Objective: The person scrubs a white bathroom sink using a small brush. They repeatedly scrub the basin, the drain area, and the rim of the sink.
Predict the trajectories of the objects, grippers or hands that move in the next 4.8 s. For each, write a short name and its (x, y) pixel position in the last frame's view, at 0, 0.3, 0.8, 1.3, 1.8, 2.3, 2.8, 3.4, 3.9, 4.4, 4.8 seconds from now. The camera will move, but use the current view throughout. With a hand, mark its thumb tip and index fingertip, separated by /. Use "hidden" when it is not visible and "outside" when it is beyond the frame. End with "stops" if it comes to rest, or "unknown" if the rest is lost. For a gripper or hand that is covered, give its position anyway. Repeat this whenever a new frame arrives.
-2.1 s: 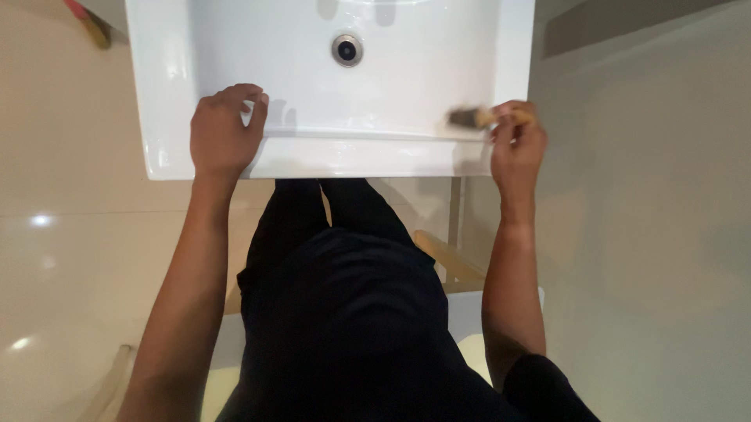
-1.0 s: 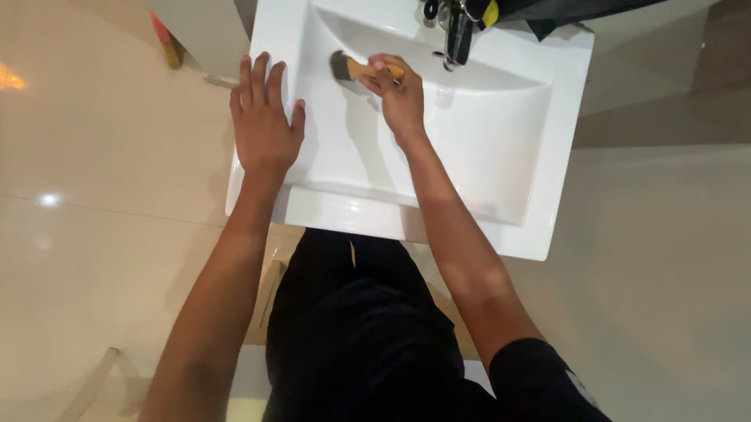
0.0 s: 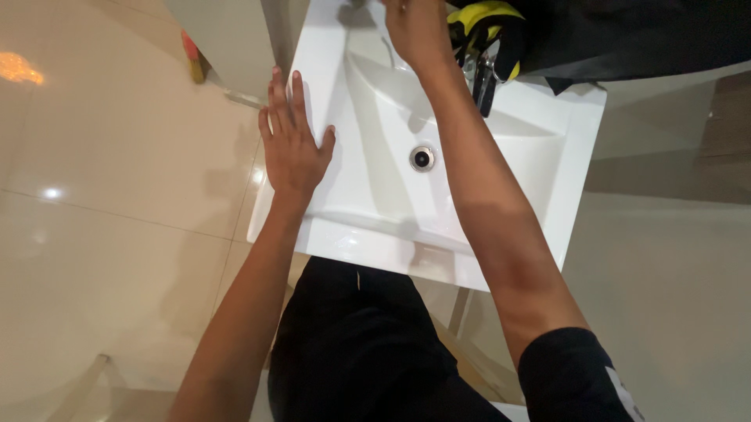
small wooden-handled brush: (408, 36) (414, 36) (396, 127) (391, 17) (386, 43) outside (348, 6) (303, 177) (311, 224) (377, 243) (405, 239)
left hand: (331, 129)/(292, 73) (333, 127)/(303, 75) (394, 135)/(397, 113) (412, 23)/(409, 21) (387, 51)/(401, 35) (355, 6)/(356, 2) (356, 14)/(353, 14) (316, 181)/(315, 176) (325, 221)/(327, 218) (383, 252)/(381, 238) (411, 255)/(405, 233)

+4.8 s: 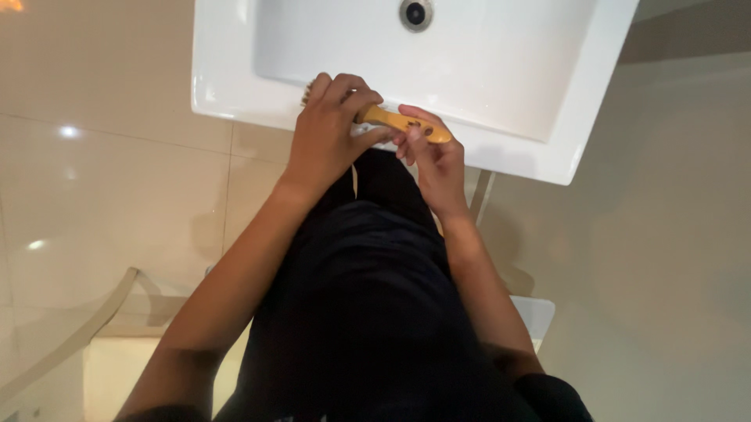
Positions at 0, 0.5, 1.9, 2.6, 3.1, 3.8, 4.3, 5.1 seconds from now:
small wooden-handled brush: (375, 115) (521, 142) (534, 142) (545, 154) (490, 155) (526, 157) (549, 149) (524, 144)
left hand: (385, 135)/(374, 107) (342, 77)/(331, 80) (337, 78)/(329, 90) (338, 75)/(330, 87) (338, 76)/(330, 86) (337, 75)/(329, 86) (336, 75)/(330, 87) (328, 68)/(328, 91)
right hand: (410, 134)/(403, 114) (564, 142)/(553, 144) (579, 129)/(555, 143) (595, 137)/(567, 152) (509, 130)/(495, 148) (567, 143)/(545, 160) (572, 128)/(548, 153) (546, 123)/(524, 145)

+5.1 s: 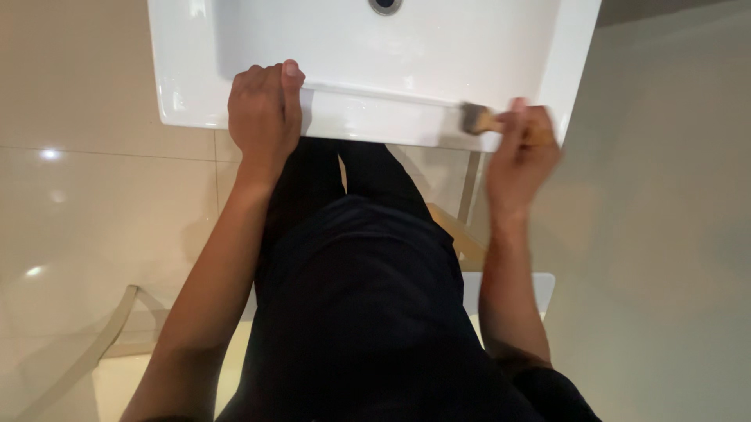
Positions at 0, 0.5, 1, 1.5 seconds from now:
small wooden-handled brush: (503, 124) (542, 121) (442, 121) (369, 98)
left hand: (293, 63)/(297, 87) (270, 63)/(291, 59) (322, 86)/(317, 69) (367, 116)/(365, 82)
right hand: (524, 101)/(505, 126) (581, 92)/(557, 120) (449, 90)/(441, 115) (427, 134)/(426, 93)

